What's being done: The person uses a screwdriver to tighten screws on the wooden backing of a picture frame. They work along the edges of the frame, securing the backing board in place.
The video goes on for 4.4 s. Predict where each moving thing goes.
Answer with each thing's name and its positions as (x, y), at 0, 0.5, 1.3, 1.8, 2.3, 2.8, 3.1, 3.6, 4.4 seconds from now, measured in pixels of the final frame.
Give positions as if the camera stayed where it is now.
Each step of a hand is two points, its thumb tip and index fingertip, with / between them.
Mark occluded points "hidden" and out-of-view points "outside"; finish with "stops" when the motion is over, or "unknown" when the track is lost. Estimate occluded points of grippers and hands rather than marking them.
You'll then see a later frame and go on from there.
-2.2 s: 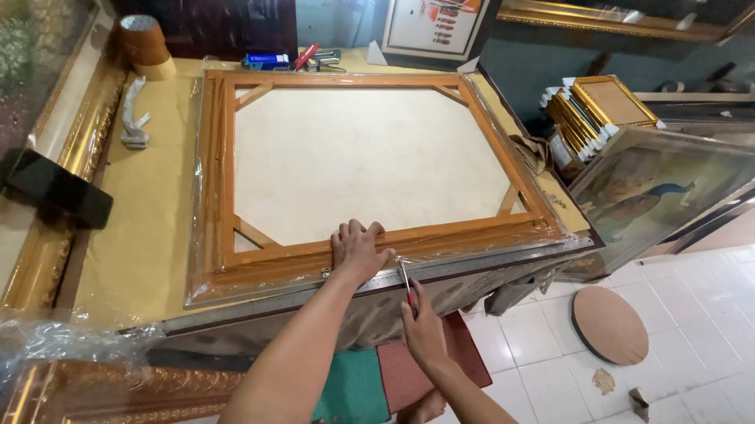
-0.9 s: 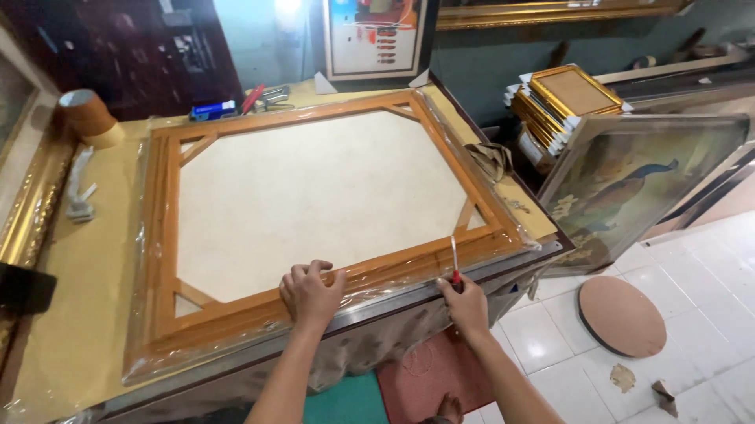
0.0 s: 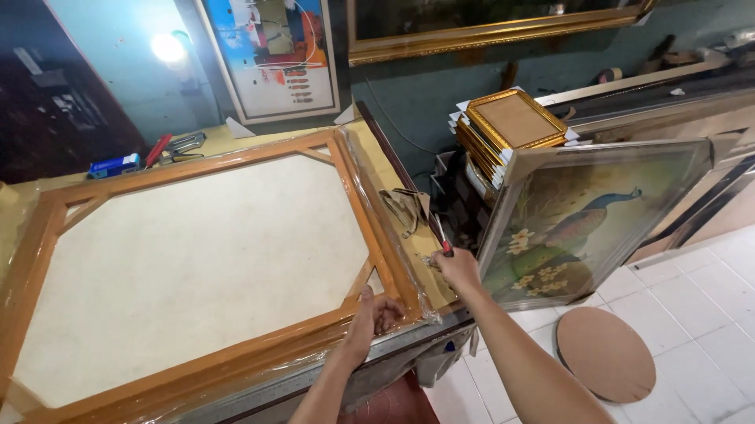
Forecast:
red and black handled screwdriver: (446, 246) (449, 253) (138, 417) (130, 417) outside outside outside outside outside
left hand: (364, 287)/(404, 315) (393, 308)/(395, 329) outside outside outside/(73, 416) outside/(80, 406) outside/(80, 410) outside/(89, 407) outside/(93, 404)
right hand: (435, 255)/(440, 267) (436, 254)/(443, 271) outside/(133, 419) outside/(138, 418) outside outside outside outside outside

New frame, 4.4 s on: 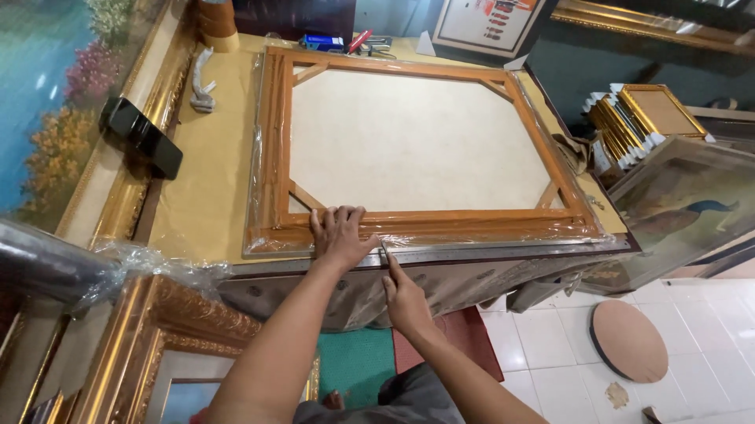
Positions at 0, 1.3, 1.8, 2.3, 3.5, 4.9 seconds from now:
red and black handled screwdriver: (389, 270) (375, 272) (383, 274) (403, 256) (479, 247) (645, 219)
left hand: (376, 238)/(364, 216) (381, 238)/(363, 211) (381, 238)/(362, 211) (375, 237)/(367, 208) (416, 211)/(411, 214) (608, 193)/(621, 182)
right hand: (384, 280)/(386, 251) (368, 270)/(384, 254) (370, 277)/(376, 288) (390, 261)/(396, 265) (472, 250)/(472, 259) (635, 221)/(627, 220)

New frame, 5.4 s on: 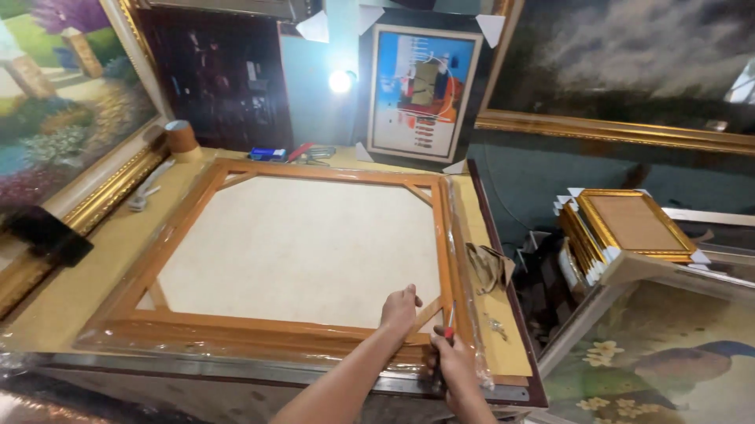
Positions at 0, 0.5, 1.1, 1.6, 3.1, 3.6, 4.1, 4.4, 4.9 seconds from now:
red and black handled screwdriver: (447, 334) (297, 339) (162, 355) (254, 312) (148, 327) (210, 333) (187, 349) (174, 343) (167, 342)
left hand: (410, 285)/(421, 307) (172, 303)/(217, 332) (154, 359)/(181, 355) (150, 366)/(168, 354) (133, 338)/(155, 344) (168, 358)/(175, 338) (176, 360)/(175, 356) (183, 355)/(179, 353) (186, 354)/(186, 346)
right hand: (432, 336)/(435, 329) (281, 345)/(286, 341) (156, 372)/(161, 366) (255, 299)/(254, 307) (152, 354)/(138, 324) (189, 351)/(207, 360) (190, 370)/(204, 346) (176, 354)/(184, 339) (166, 348)/(174, 338)

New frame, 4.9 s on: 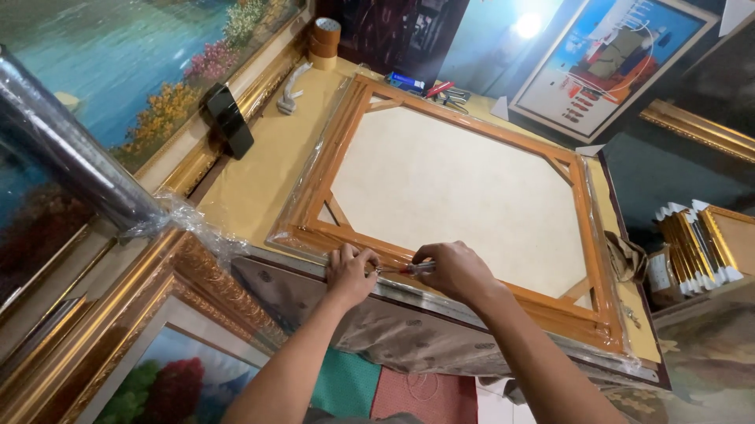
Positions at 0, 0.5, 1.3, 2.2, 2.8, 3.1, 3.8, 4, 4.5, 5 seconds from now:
red and black handled screwdriver: (412, 269) (410, 262) (401, 259) (392, 253) (392, 251) (395, 252) (390, 250) (389, 243) (392, 248) (394, 247)
right hand: (418, 275)/(412, 266) (415, 268)/(408, 263) (395, 246)/(404, 241) (391, 248)/(407, 249) (392, 248)/(401, 240) (396, 249)/(401, 234) (416, 192)/(399, 209) (408, 195)/(391, 218) (399, 209)/(399, 221) (406, 206)/(401, 228)

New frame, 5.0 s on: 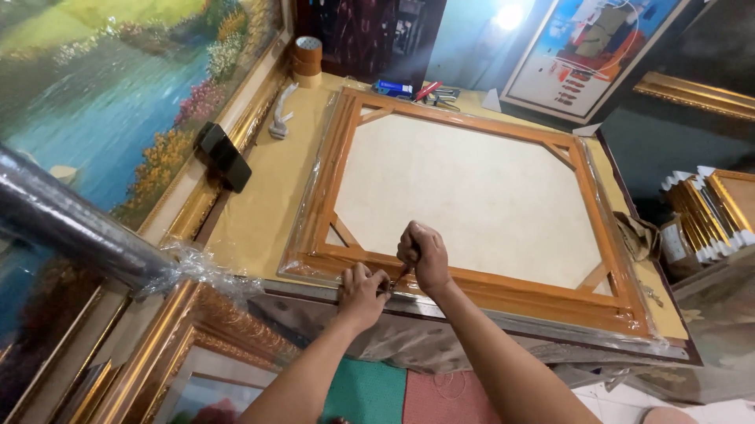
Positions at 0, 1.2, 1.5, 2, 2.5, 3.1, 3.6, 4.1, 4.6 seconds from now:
red and black handled screwdriver: (406, 266) (396, 266) (407, 258) (399, 271) (398, 260) (391, 261) (402, 264) (393, 263) (404, 265)
right hand: (412, 224)/(410, 246) (407, 235)/(395, 245) (415, 228)/(415, 241) (407, 243)/(405, 265) (407, 233)/(397, 234) (398, 235)/(389, 238) (413, 232)/(403, 245) (395, 238)/(389, 253) (417, 235)/(412, 249)

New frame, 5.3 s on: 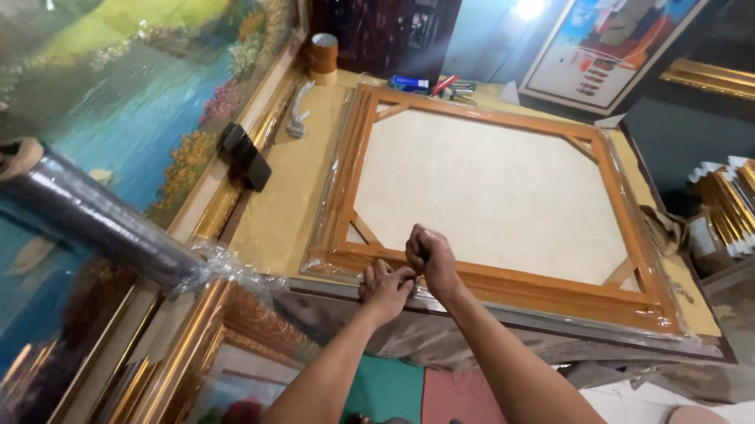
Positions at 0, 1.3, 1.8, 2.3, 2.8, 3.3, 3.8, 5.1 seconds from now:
right hand: (419, 235)/(418, 250) (442, 234)/(434, 255) (428, 235)/(415, 252) (429, 237)/(418, 242) (431, 230)/(421, 232) (419, 228)/(409, 237) (435, 228)/(429, 237) (424, 231)/(414, 240)

